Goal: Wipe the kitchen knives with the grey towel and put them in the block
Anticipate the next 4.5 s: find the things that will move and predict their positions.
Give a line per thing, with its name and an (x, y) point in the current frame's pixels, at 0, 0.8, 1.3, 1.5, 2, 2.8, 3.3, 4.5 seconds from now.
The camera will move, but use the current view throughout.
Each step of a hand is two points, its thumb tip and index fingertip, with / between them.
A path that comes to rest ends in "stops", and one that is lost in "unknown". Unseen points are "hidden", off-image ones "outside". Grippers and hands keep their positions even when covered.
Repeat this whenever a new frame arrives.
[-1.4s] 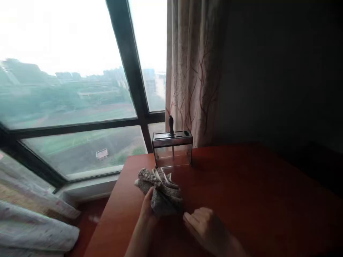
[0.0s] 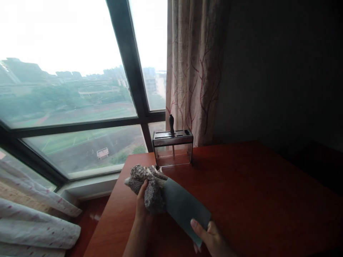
grey towel: (148, 187) (148, 185) (155, 187) (155, 188) (142, 186) (152, 187) (155, 189) hidden
cleaver with black handle: (181, 203) (187, 202) (183, 195) (180, 195) (181, 204) (179, 198) (174, 207) (177, 188)
left hand: (150, 182)/(153, 177) (147, 181)/(151, 172) (157, 183)/(159, 175) (158, 184)/(162, 179) (139, 182)/(142, 172) (153, 184)/(159, 179) (153, 183)/(158, 179) unknown
right hand: (192, 218)/(195, 242) (204, 215)/(206, 221) (197, 209)/(197, 211) (194, 212)/(193, 214) (199, 221)/(200, 222) (189, 216)/(190, 220) (186, 224)/(185, 228) (184, 206)/(183, 217)

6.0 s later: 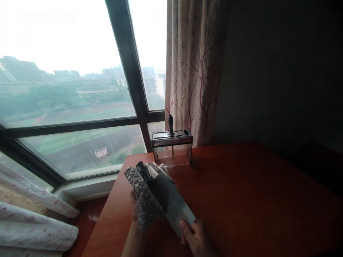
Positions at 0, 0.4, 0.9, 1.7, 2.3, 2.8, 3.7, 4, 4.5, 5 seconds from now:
grey towel: (144, 196) (161, 194) (158, 196) (170, 198) (175, 201) (180, 199) (170, 196) stops
cleaver with black handle: (168, 198) (172, 187) (172, 194) (166, 169) (168, 166) (173, 160) (158, 116) (159, 117) (157, 122) (161, 148)
left hand: (140, 185)/(152, 176) (160, 183)/(167, 180) (154, 183)/(162, 183) (166, 186)/(168, 185) (172, 190)/(171, 190) (180, 194)/(177, 190) (162, 183)/(170, 184) stops
right hand: (183, 221)/(182, 241) (177, 206)/(179, 230) (180, 218)/(187, 245) (178, 204)/(178, 224) (182, 167)/(180, 158) (163, 147)/(164, 128) (146, 89)/(146, 67) (147, 90)/(148, 68) (146, 100)/(146, 81) (154, 131)/(157, 114)

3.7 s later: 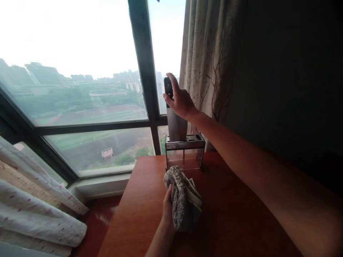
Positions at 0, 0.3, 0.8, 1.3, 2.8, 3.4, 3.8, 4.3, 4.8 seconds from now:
cleaver with black handle: (176, 120) (176, 121) (174, 126) (174, 151) stops
honing steel with black handle: (184, 152) (184, 152) (184, 152) (184, 152) (184, 152) (184, 152) (184, 136) (186, 128) (188, 114)
right hand: (166, 94)/(167, 74) (167, 96)/(169, 75) (165, 105)/(166, 87) (168, 133)/(172, 117) (171, 135)/(170, 120) (180, 121)/(180, 112) (182, 129)/(181, 117) (184, 118)/(185, 106) (188, 101)/(190, 88)

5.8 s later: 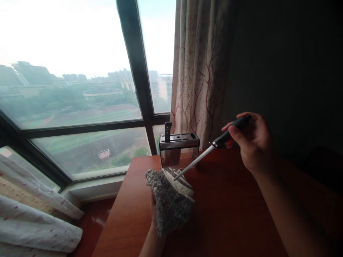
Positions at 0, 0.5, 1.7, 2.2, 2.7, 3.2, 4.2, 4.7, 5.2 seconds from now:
grey towel: (174, 200) (167, 201) (158, 195) (155, 194) (159, 192) (160, 194) (173, 198) (169, 197) (174, 200)
honing steel with black handle: (213, 146) (190, 188) (172, 211) (171, 208) (189, 201) (186, 199) (177, 192) (179, 192) (182, 189)
right hand: (231, 129)/(240, 119) (212, 195)/(216, 191) (179, 219)/(177, 225) (188, 225)/(181, 212) (203, 210)/(197, 204) (200, 207)/(195, 202) (188, 201)/(184, 196) (193, 207)/(186, 197) (196, 198)/(191, 196)

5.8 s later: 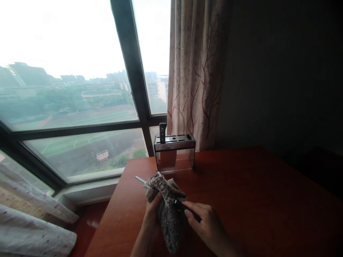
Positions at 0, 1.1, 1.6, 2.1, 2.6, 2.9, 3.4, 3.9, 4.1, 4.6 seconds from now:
grey towel: (169, 208) hidden (156, 203) (167, 210) (157, 203) (153, 201) (160, 203) (165, 207) (160, 202) (156, 199)
honing steel with black handle: (174, 201) (169, 201) (178, 202) (171, 198) (175, 198) (186, 198) (178, 199) (170, 197) (173, 198) (190, 194)
right hand: (187, 211)/(180, 204) (186, 208)/(177, 208) (197, 208)/(190, 206) (182, 211)/(178, 201) (192, 209)/(186, 200) (203, 207)/(197, 198) (194, 210)/(188, 202) (182, 211)/(177, 200) (190, 209)/(184, 199) (208, 202)/(200, 193)

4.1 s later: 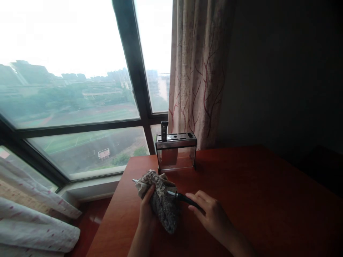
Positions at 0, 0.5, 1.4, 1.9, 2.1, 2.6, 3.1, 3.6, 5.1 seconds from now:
grey towel: (162, 199) (158, 196) (154, 198) (166, 203) (166, 203) (156, 197) (166, 201) stops
honing steel with black handle: (175, 195) (191, 192) (190, 201) (171, 194) (170, 193) (184, 195) (178, 194) (169, 191) (166, 190)
left hand: (157, 186)/(159, 182) (152, 184)/(151, 180) (142, 188)/(149, 180) (160, 188)/(165, 182) (162, 189)/(167, 181) (147, 185)/(152, 180) (158, 187)/(164, 180) (163, 189)/(168, 180) (161, 188)/(164, 179)
right hand: (192, 206)/(185, 196) (209, 200)/(201, 191) (209, 198)/(205, 211) (192, 194)/(193, 209) (190, 194)/(191, 210) (203, 193)/(202, 206) (194, 196)/(192, 205) (187, 203)/(184, 197) (188, 203)/(179, 193)

